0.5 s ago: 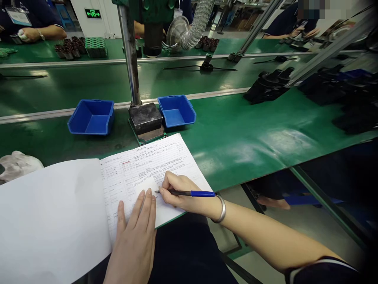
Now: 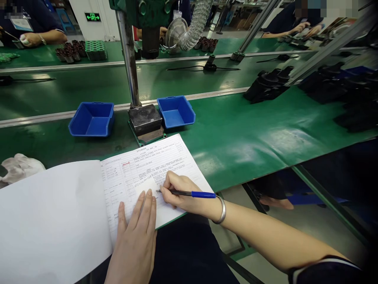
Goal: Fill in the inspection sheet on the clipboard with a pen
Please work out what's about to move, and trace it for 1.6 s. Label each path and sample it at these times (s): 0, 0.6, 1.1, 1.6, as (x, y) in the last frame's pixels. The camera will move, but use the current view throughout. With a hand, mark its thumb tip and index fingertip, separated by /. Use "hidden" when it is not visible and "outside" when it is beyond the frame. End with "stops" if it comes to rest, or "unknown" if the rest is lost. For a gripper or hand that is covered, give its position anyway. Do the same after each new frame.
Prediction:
blue ballpoint pen: (188, 193) (190, 187) (179, 190) (168, 192)
right hand: (162, 190)/(168, 191) (163, 182)/(169, 185) (160, 179)/(156, 179) (156, 193)/(156, 185)

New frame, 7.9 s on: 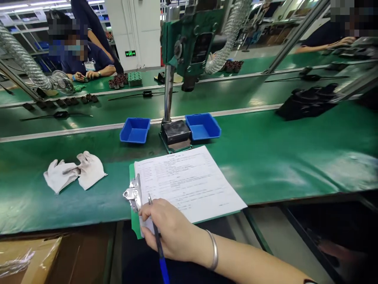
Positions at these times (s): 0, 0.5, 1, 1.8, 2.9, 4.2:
blue ballpoint pen: (158, 241) (177, 214) (246, 182) (182, 207) (141, 132) (141, 132)
right hand: (147, 228)/(144, 222) (185, 226)/(184, 230) (238, 178)/(220, 188) (174, 216)/(158, 211) (216, 184)/(213, 170) (226, 182)/(215, 174)

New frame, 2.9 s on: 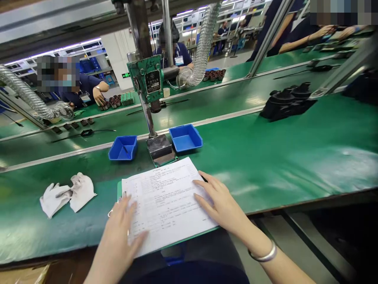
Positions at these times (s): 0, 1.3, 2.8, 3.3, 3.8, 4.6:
green clipboard with inspection sheets: (165, 205) (161, 210) (164, 212) (166, 212) (167, 213) outside
left hand: (141, 227)/(137, 203) (97, 268)/(90, 255) unknown
right hand: (198, 195)/(195, 181) (202, 194)/(195, 185) (209, 186)/(202, 184) (212, 187)/(204, 183) (213, 188)/(206, 184) (216, 185)/(206, 182)

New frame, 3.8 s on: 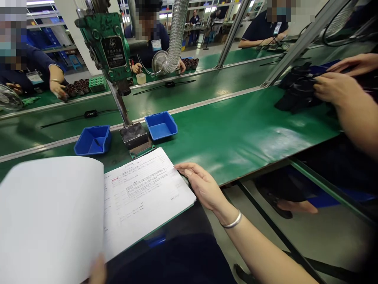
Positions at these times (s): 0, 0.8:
green clipboard with inspection sheets: (143, 201) outside
left hand: (112, 246)/(98, 221) outside

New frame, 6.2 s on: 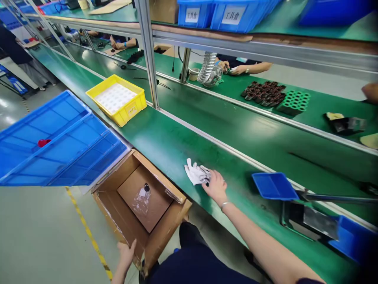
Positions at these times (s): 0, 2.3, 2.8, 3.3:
open cardboard box: (141, 207) outside outside (133, 275)
left hand: (131, 237)/(125, 235) (107, 276)/(117, 271) outside (109, 218)/(111, 217)
right hand: (205, 181)/(209, 172) outside unknown

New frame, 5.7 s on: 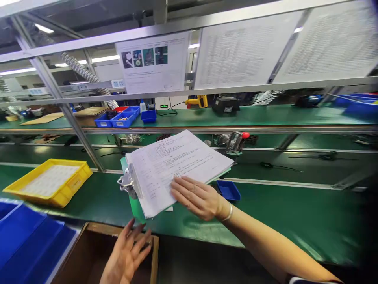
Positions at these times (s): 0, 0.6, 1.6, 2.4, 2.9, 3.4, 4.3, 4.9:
green clipboard with inspection sheets: (174, 170) (108, 250) outside outside outside outside outside outside
left hand: (119, 247)/(130, 220) outside/(88, 261) outside outside outside outside outside outside
right hand: (184, 205)/(171, 194) outside/(120, 280) (163, 246)/(164, 216) (165, 258)/(161, 236) (167, 274)/(161, 246) (162, 281)/(159, 246) (155, 271)/(155, 238) (153, 267)/(154, 239)

